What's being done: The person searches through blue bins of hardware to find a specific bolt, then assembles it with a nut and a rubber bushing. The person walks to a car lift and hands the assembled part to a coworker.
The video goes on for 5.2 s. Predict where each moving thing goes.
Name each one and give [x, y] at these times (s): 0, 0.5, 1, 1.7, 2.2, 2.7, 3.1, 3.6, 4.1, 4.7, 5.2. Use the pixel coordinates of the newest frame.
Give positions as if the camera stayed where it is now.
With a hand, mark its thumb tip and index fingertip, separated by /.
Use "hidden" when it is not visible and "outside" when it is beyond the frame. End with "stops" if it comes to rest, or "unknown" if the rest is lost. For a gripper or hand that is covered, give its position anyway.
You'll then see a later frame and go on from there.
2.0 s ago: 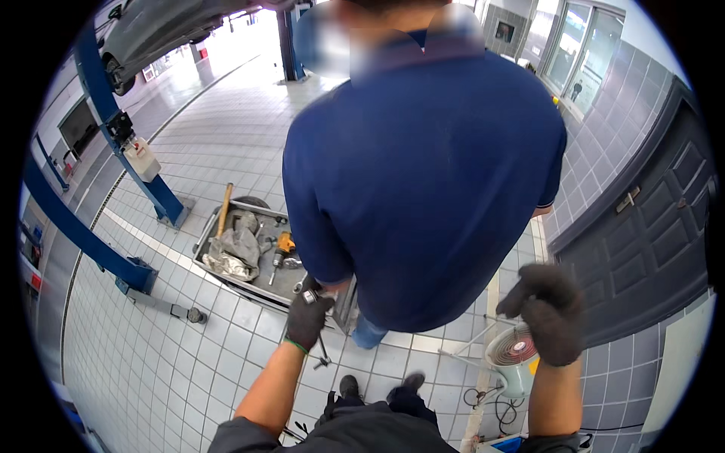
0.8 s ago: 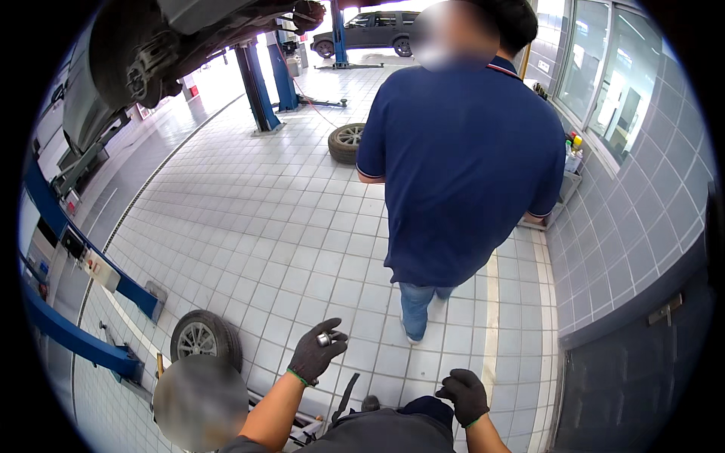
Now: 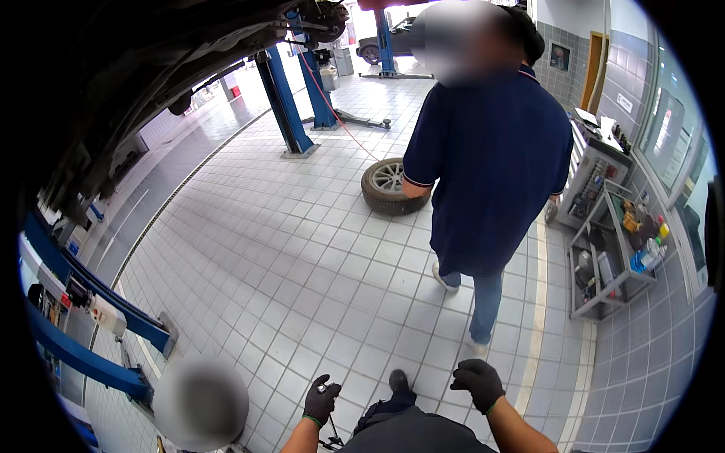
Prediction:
metal sway bar link rod: [330, 417] [337, 274] [326, 208] [317, 141] [335, 62] [334, 53] [324, 115] [332, 92] [340, 71] [348, 50] [337, 49]
left hand: [338, 387]/[330, 378] [353, 250]/[345, 254] [338, 274]/[334, 283] [319, 128]/[315, 132] [339, 54]/[328, 50] [327, 34]/[327, 34] [317, 101]/[317, 107] [327, 187]/[325, 194] [311, 148]/[311, 151] [344, 30]/[344, 34] [328, 35]/[325, 30]
right hand: [461, 374]/[461, 368] [449, 234]/[450, 235] [397, 153]/[397, 155] [361, 110]/[360, 112] [352, 59]/[350, 60] [360, 74]/[357, 73] [359, 36]/[359, 35] [358, 25]/[358, 21] [355, 44]/[349, 44] [358, 40]/[357, 38] [355, 47]/[350, 45]

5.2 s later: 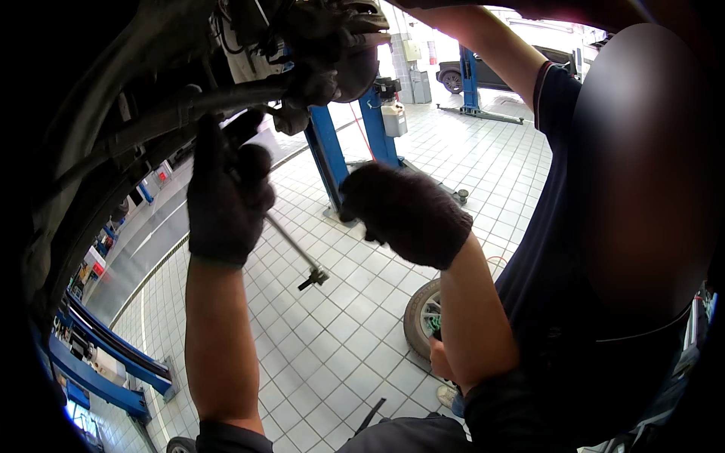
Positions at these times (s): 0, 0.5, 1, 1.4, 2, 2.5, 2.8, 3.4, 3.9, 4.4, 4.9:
metal sway bar link rod: [275, 225] hidden hidden hidden [266, 393] [300, 391] [309, 393] [349, 397] [438, 374] [499, 348] [634, 295]
right hand: [356, 211]/[342, 187] [304, 244]/[294, 233] [326, 266]/[321, 254] [349, 264]/[345, 249] [383, 257]/[369, 254] [349, 385]/[348, 386] [383, 371]/[377, 373] [478, 408]/[473, 402] [571, 418]/[566, 415] [610, 394]/[603, 395] [641, 372]/[637, 371]

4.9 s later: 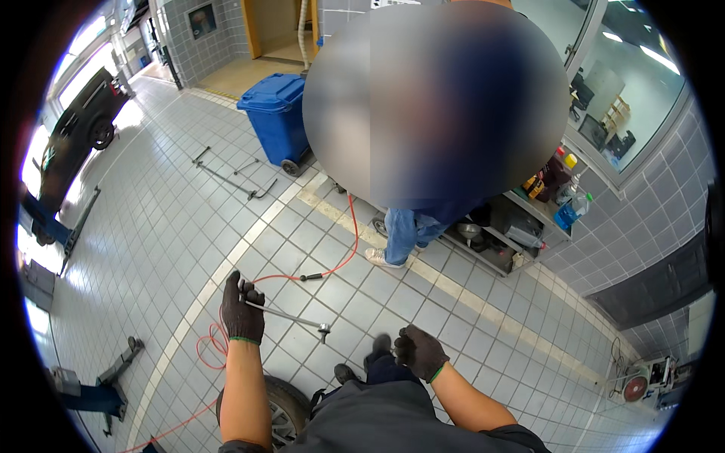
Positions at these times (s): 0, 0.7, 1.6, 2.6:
metal sway bar link rod: [283, 315] [292, 237] [298, 149] [309, 79]
left hand: [234, 276]/[239, 275] [283, 210]/[282, 209] [295, 137]/[296, 137] [290, 65]/[292, 67]
right hand: [410, 326]/[403, 334] [408, 214]/[403, 223] [390, 181]/[385, 187] [361, 156]/[356, 163]

